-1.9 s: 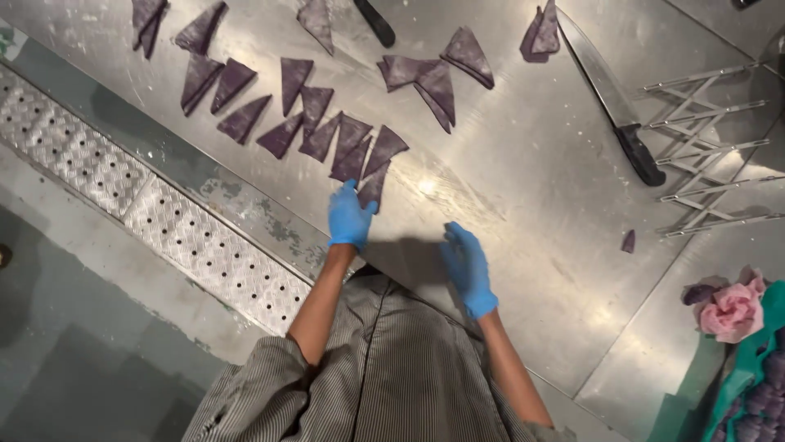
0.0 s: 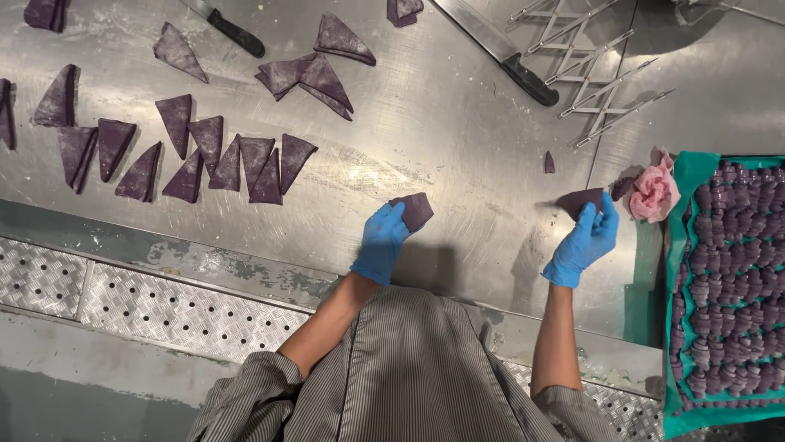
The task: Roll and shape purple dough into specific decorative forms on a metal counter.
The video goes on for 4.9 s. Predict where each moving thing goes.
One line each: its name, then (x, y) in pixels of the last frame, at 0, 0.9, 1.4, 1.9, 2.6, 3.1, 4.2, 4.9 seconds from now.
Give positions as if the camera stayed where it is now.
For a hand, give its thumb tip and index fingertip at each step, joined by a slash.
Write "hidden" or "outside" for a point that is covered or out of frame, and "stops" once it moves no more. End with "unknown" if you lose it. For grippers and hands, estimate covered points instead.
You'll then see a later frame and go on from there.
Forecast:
purple dough triangle: (415, 211) (410, 221) (411, 211) (409, 189) (410, 163) (410, 178) (406, 194) (405, 191)
purple dough triangle: (579, 203) (495, 208) stops
left hand: (398, 208)/(411, 199) (412, 241)/(404, 226) (426, 271)/(417, 227) (425, 268)/(417, 226) (431, 271)/(418, 228) (428, 270)/(422, 231) (383, 227)/(380, 225) (388, 221)/(385, 208)
right hand: (581, 206)/(590, 193) (414, 204)/(403, 201) (413, 204)/(403, 201) (410, 154)/(403, 155) (413, 82)/(404, 87) (420, 92)/(412, 91) (418, 231)/(416, 225) (421, 227)/(420, 221)

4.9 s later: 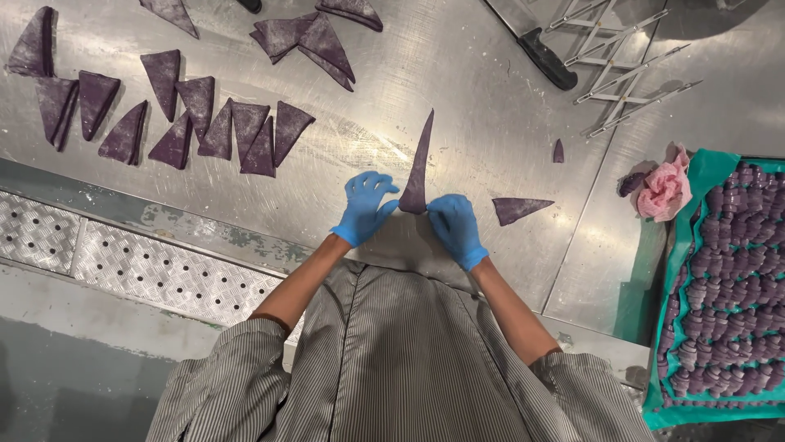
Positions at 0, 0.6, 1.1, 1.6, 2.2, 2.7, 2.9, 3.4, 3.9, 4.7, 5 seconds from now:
purple dough triangle: (417, 176) (417, 174) (417, 171) (416, 170) (416, 169) (417, 166) (418, 166) (417, 166) (415, 168) (427, 175) (435, 186)
left hand: (397, 205)/(395, 192) (404, 215)/(399, 208) (406, 205)/(403, 193) (404, 210)/(406, 200) (410, 202)/(408, 196) (411, 198)/(410, 188) (412, 197)/(411, 187) (413, 193)/(413, 180) (412, 192)/(411, 178) (416, 172)/(428, 167) (426, 190)/(440, 182)
right hand: (431, 214)/(431, 209) (414, 217)/(423, 211) (415, 207)/(424, 197) (417, 208)/(416, 201) (413, 206)/(414, 193) (415, 199)/(415, 188) (414, 199)/(416, 187) (414, 194)/(416, 180) (415, 191)/(416, 177) (430, 181)/(435, 146) (442, 189)/(442, 152)

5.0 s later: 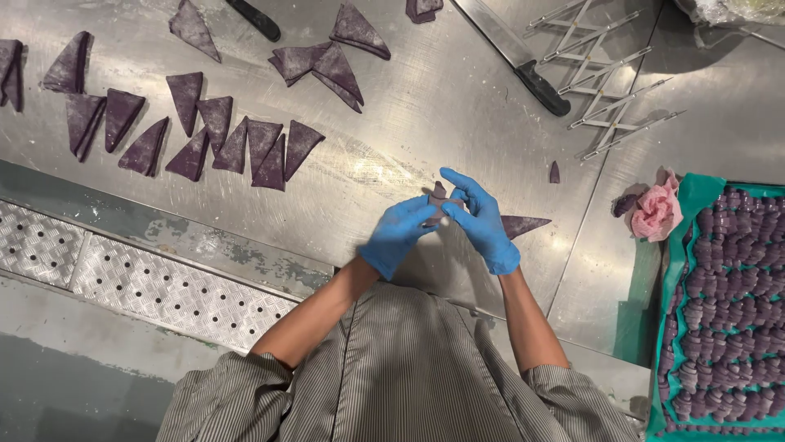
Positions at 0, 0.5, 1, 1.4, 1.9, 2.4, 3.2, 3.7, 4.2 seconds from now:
purple dough triangle: (438, 204) (452, 210) (462, 212) (462, 218) (469, 222) (468, 222) (482, 225) (515, 240) (580, 303)
left hand: (429, 208)/(442, 200) (447, 222)/(456, 202) (452, 225)/(465, 208) (457, 228)/(468, 210) (459, 227)/(468, 208) (463, 230)/(472, 211) (478, 237)/(487, 216) (503, 239)/(517, 216) (555, 275)/(562, 243)
right hand: (445, 207)/(445, 172) (460, 220)/(464, 177) (468, 224)/(475, 179) (473, 226)/(479, 182) (481, 226)/(489, 183) (481, 226)/(490, 186) (499, 229)/(511, 193) (525, 243)/(541, 204) (585, 311)/(586, 303)

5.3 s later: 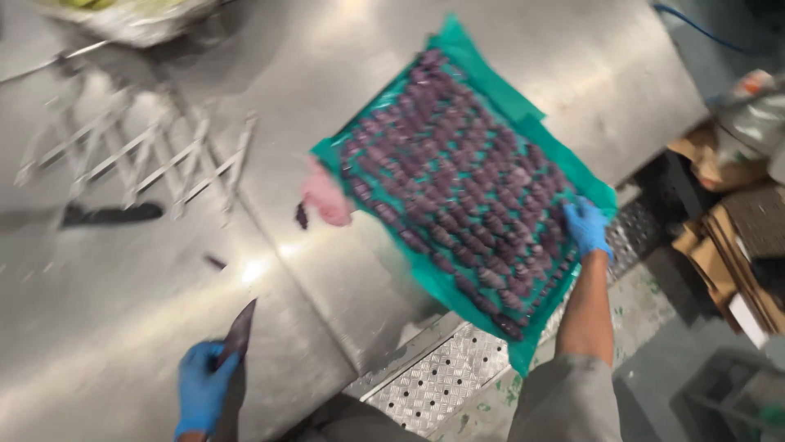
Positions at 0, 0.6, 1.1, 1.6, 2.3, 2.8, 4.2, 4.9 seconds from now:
purple dough triangle: (238, 334) (160, 411) outside (128, 429) (101, 407) (77, 389) (100, 432) (92, 436)
left hand: (237, 355)/(228, 351) (213, 395)/(191, 383) (213, 419)/(216, 411) (223, 437)/(182, 416) (224, 427)/(187, 407) (226, 426)/(185, 407) outside/(151, 441) (159, 432)/(142, 432)
right hand: (568, 201)/(577, 195) (229, 355)/(213, 382) (155, 419)/(158, 416) (163, 400)/(164, 401) (106, 349)/(108, 352) (56, 300)/(59, 307) (191, 416)/(176, 412) (176, 418)/(173, 411)

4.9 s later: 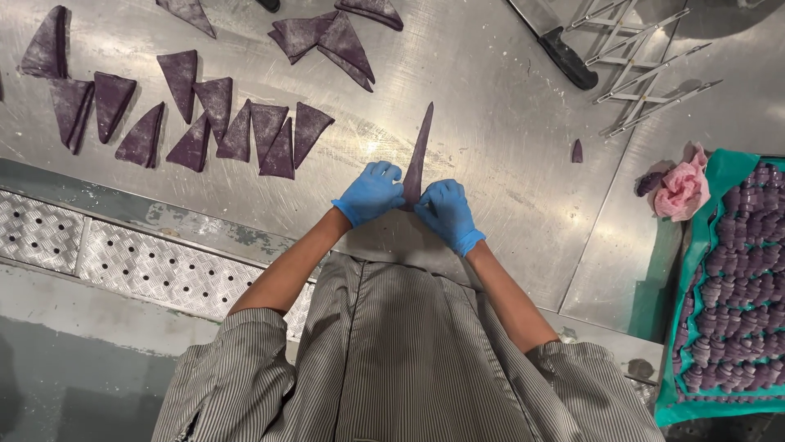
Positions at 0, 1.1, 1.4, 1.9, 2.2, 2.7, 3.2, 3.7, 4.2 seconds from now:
left hand: (400, 203)/(394, 191) (401, 207)/(396, 198) (401, 200)/(402, 179) (401, 202)/(400, 192) (405, 199)/(405, 188) (407, 193)/(407, 184) (408, 192)/(409, 179) (412, 190)/(411, 175) (413, 178)/(421, 151)
right hand: (418, 209)/(424, 204) (409, 207)/(417, 202) (410, 200)/(417, 193) (413, 203)/(415, 194) (413, 199)/(412, 191) (412, 198)/(412, 183) (413, 193)/(415, 179) (414, 188)/(416, 175) (416, 182)/(418, 166)

